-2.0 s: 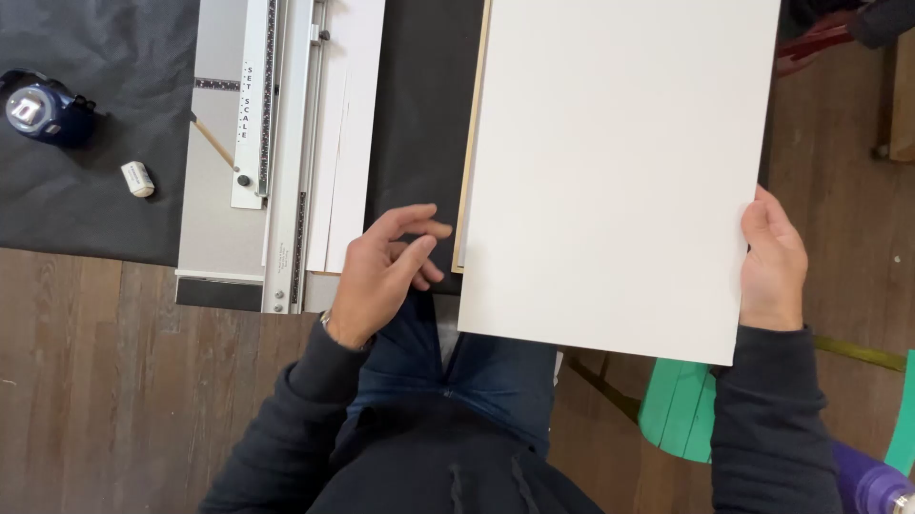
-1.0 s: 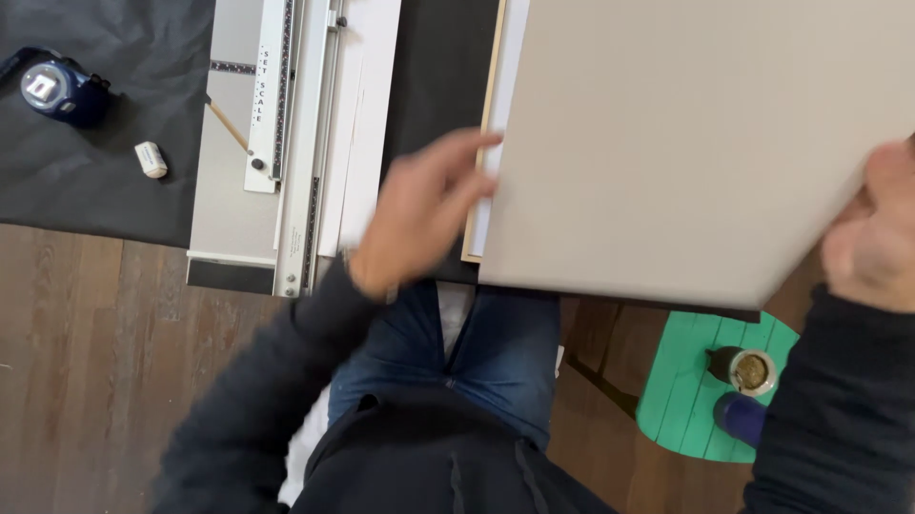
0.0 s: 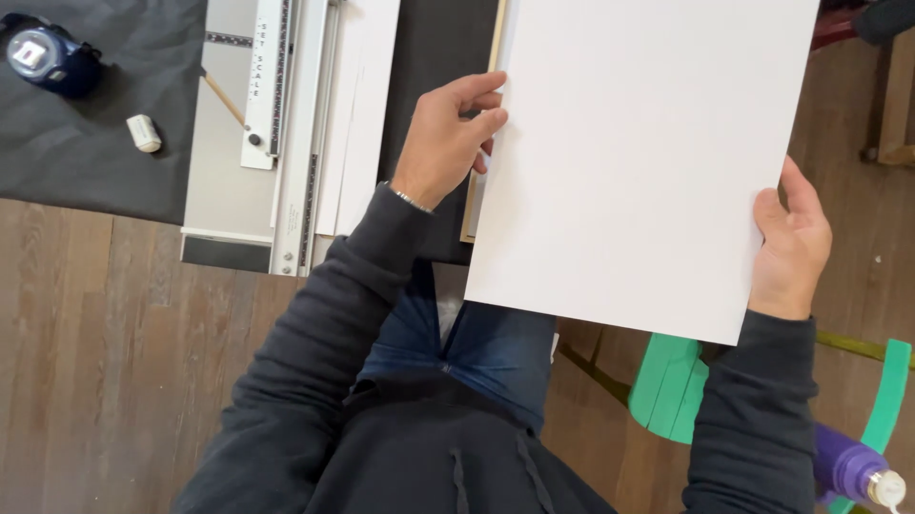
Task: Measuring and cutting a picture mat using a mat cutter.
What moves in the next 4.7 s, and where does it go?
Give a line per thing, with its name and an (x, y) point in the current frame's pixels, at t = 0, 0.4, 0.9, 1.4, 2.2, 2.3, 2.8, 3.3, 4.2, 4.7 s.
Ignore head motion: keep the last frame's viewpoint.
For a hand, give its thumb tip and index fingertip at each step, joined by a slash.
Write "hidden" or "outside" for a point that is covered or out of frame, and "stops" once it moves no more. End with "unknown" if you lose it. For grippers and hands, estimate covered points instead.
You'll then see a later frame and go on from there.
white mat board: (643, 131) (647, 128) (772, 70) (731, 7) (578, 219) (564, 236) (557, 265) (555, 299) (566, 283) (575, 300)
left hand: (500, 115)/(498, 77) (477, 195)/(482, 168) (516, 71)/(528, 25) outside (411, 229)/(412, 191) (402, 243)/(404, 205) (393, 258)/(408, 224) (389, 265)/(406, 233) (391, 272)/(405, 237) (419, 280)/(432, 246)
right hand: (762, 191)/(774, 158) (768, 180)/(781, 149) outside/(910, 78) outside/(895, 69) (712, 263)/(719, 227) (697, 281)/(702, 247) (704, 308)/(703, 262) (726, 337)/(726, 302) (712, 362)/(716, 305) (715, 333)/(715, 289)

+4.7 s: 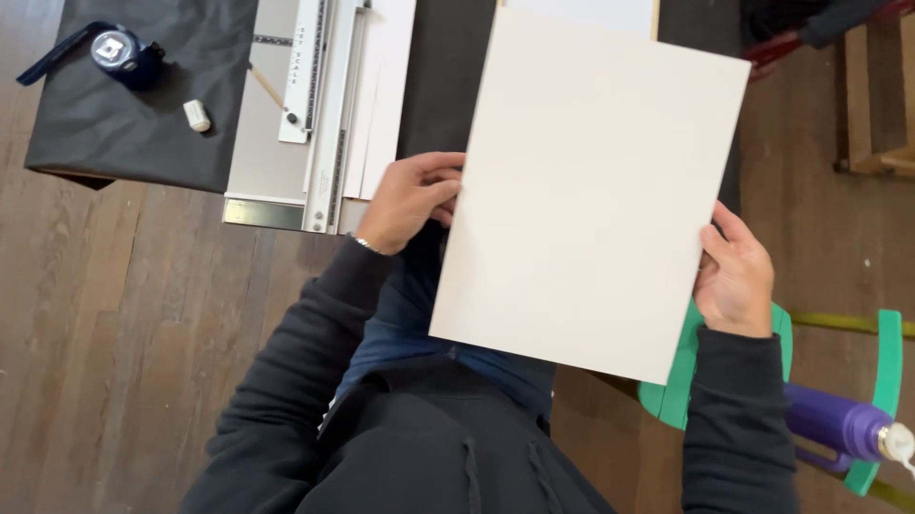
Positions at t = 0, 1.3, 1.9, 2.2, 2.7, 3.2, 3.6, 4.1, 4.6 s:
white mat board: (586, 203) (659, 39) (610, 72) (599, 67) (596, 71) (598, 68) (600, 64) (600, 79) (596, 77)
left hand: (458, 181)/(467, 160) outside (479, 145)/(478, 114) (482, 159)/(489, 137) stops
right hand: (705, 227)/(700, 198) (776, 49)/(755, 13) (721, 53)/(701, 34) (699, 74)/(695, 48) (687, 94)/(697, 68) (689, 94)/(699, 68) (689, 101)/(700, 77) (685, 93)/(693, 71) (778, 56)/(773, 60)

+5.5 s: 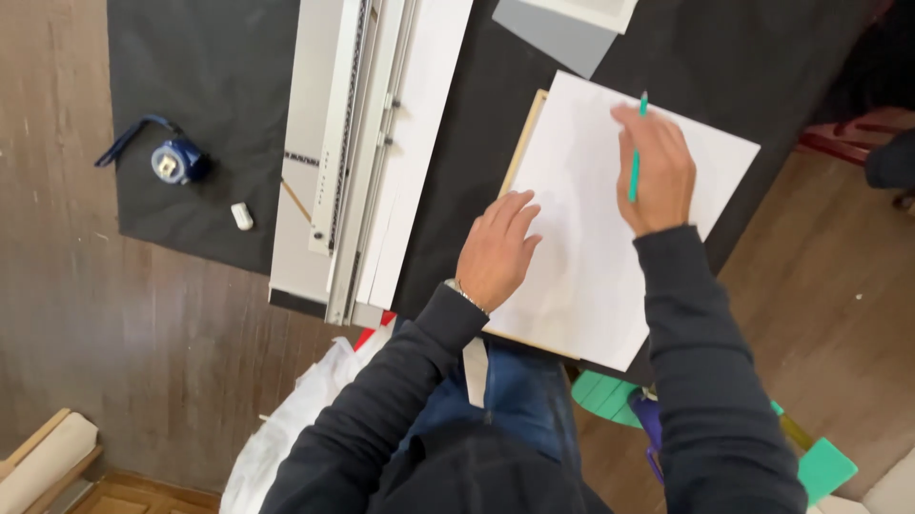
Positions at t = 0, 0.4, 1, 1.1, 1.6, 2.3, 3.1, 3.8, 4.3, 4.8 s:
white mat board: (600, 221) (601, 207) (606, 197) (606, 197) (601, 188) (601, 188) (601, 188) (601, 188) (616, 223) (635, 230)
green pencil: (638, 147) (601, 98) (615, 89) (629, 95) (601, 95) (599, 94) (599, 92) (764, 252) (705, 280) (713, 278)
left hand: (536, 240)/(535, 210) (509, 232)/(521, 205) (527, 334)/(538, 318) (526, 330)/(537, 312) (516, 312)/(533, 290) (517, 313)/(534, 291) (516, 312)/(534, 290) (511, 313)/(532, 292) (508, 313)/(528, 293) (503, 273)/(493, 239)
right hand: (619, 134)/(613, 120) (586, 100)/(593, 76) (592, 86)/(597, 63) (599, 77)/(592, 64) (569, 90)/(574, 89) (565, 92)/(572, 90) (564, 91)/(571, 91) (740, 235)/(732, 234) (670, 270)/(679, 258) (678, 269)/(687, 249)

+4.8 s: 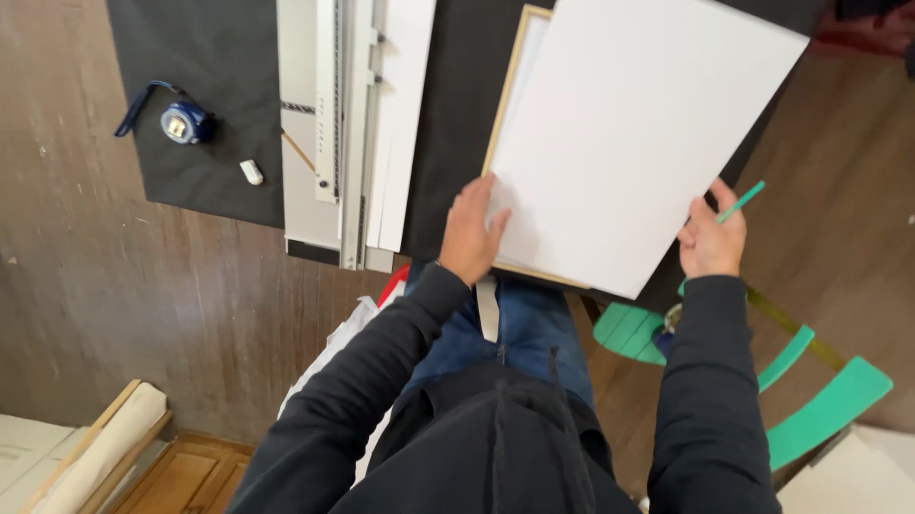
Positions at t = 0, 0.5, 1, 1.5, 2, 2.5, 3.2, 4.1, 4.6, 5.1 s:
white mat board: (629, 143) (582, 155) (570, 168) (567, 170) (620, 181) (623, 179) (623, 180) (612, 189) (619, 165) (619, 165)
green pencil: (735, 207) (708, 186) (684, 187) (694, 186) (754, 205) (748, 207) (748, 207) (654, 311) stops
left hand: (504, 214)/(492, 179) (465, 191)/(461, 160) (451, 202)/(449, 168) (447, 201)/(447, 165) (500, 217)/(505, 181) (506, 233)/(515, 196) (503, 238)/(517, 203) stops
right hand: (695, 201)/(706, 178) (667, 194)/(682, 167) (650, 199)/(674, 169) (659, 195)/(677, 165) (712, 210)/(732, 181) (707, 208)/(724, 179) (709, 210)/(724, 183) (643, 304)/(642, 301) stops

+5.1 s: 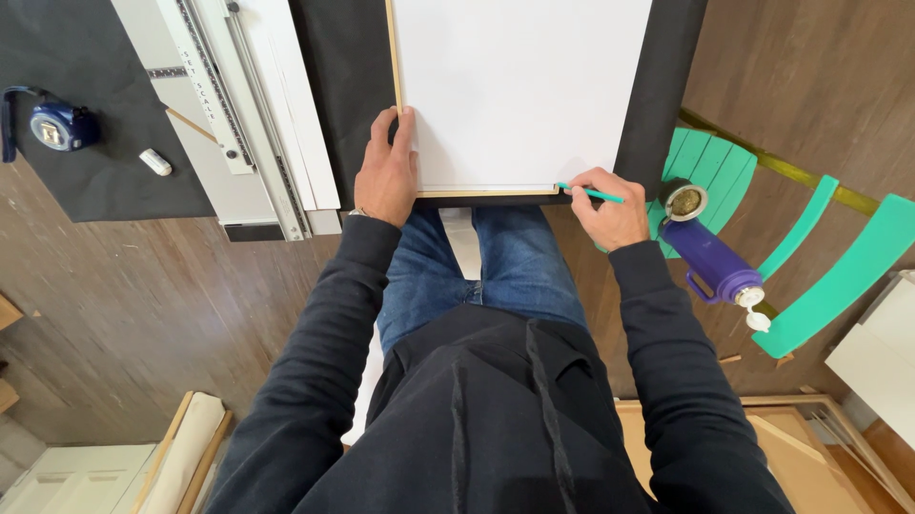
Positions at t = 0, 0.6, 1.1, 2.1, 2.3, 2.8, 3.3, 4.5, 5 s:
white mat board: (520, 64) (520, 64) (520, 64) (520, 64) (520, 64) (520, 64) (520, 64) (559, 13) outside
green pencil: (592, 193) (681, 103) outside hidden hidden hidden hidden outside outside
left hand: (410, 155)/(406, 107) (408, 151)/(404, 104) (406, 145)/(401, 98) (181, 77)/(132, 52) (168, 63)/(119, 39) (156, 42)/(138, 39) (228, 65)/(223, 46) (435, 176)/(426, 156) (430, 155)/(418, 135)
right hand: (577, 187)/(576, 185) (660, 107)/(650, 104) outside (461, 139)/(461, 124) (392, 140)/(392, 129) (319, 157)/(318, 150) (494, 148)/(502, 142) (639, 83)/(632, 69) (653, 74)/(647, 56)

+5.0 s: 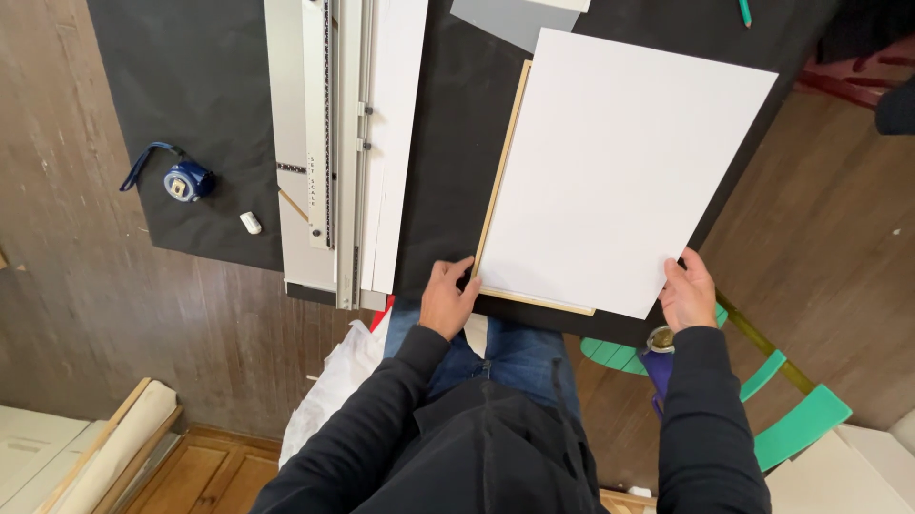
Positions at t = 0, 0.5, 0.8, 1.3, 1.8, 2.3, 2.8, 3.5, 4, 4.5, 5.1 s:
white mat board: (618, 178) (660, 145) (634, 82) (351, 62) (307, 85) (298, 110) (298, 110) (298, 110) (298, 110) (298, 110) (278, 111)
wooden picture frame: (500, 168) (500, 168) (500, 168) (500, 168) (500, 168) (563, 189) (571, 214) (730, 9) outside stops
green pencil: (745, 11) (745, 11) (745, 11) (745, 11) (745, 11) (738, 15) (731, 18) (515, 220) (515, 219) (559, 1) (559, 1)
left hand: (479, 278)/(471, 256) (481, 220)/(481, 190) (399, 163)/(396, 146) (179, 102)/(181, 86) (209, 118)/(198, 103) (543, 88)/(549, 62) outside (509, 232)/(502, 224) (508, 237)/(502, 228) (358, 218)/(346, 193) (170, 106)/(165, 100)
right hand: (669, 262)/(667, 244) (696, 270)/(701, 241) (661, 210)/(670, 197) (419, 166)/(431, 170) (416, 200)/(420, 219) (526, 300)/(514, 299) (554, 300)/(540, 302) (700, 135)/(681, 130) (534, 221)/(522, 220) (552, 111)/(543, 133) (352, 162)/(354, 154)

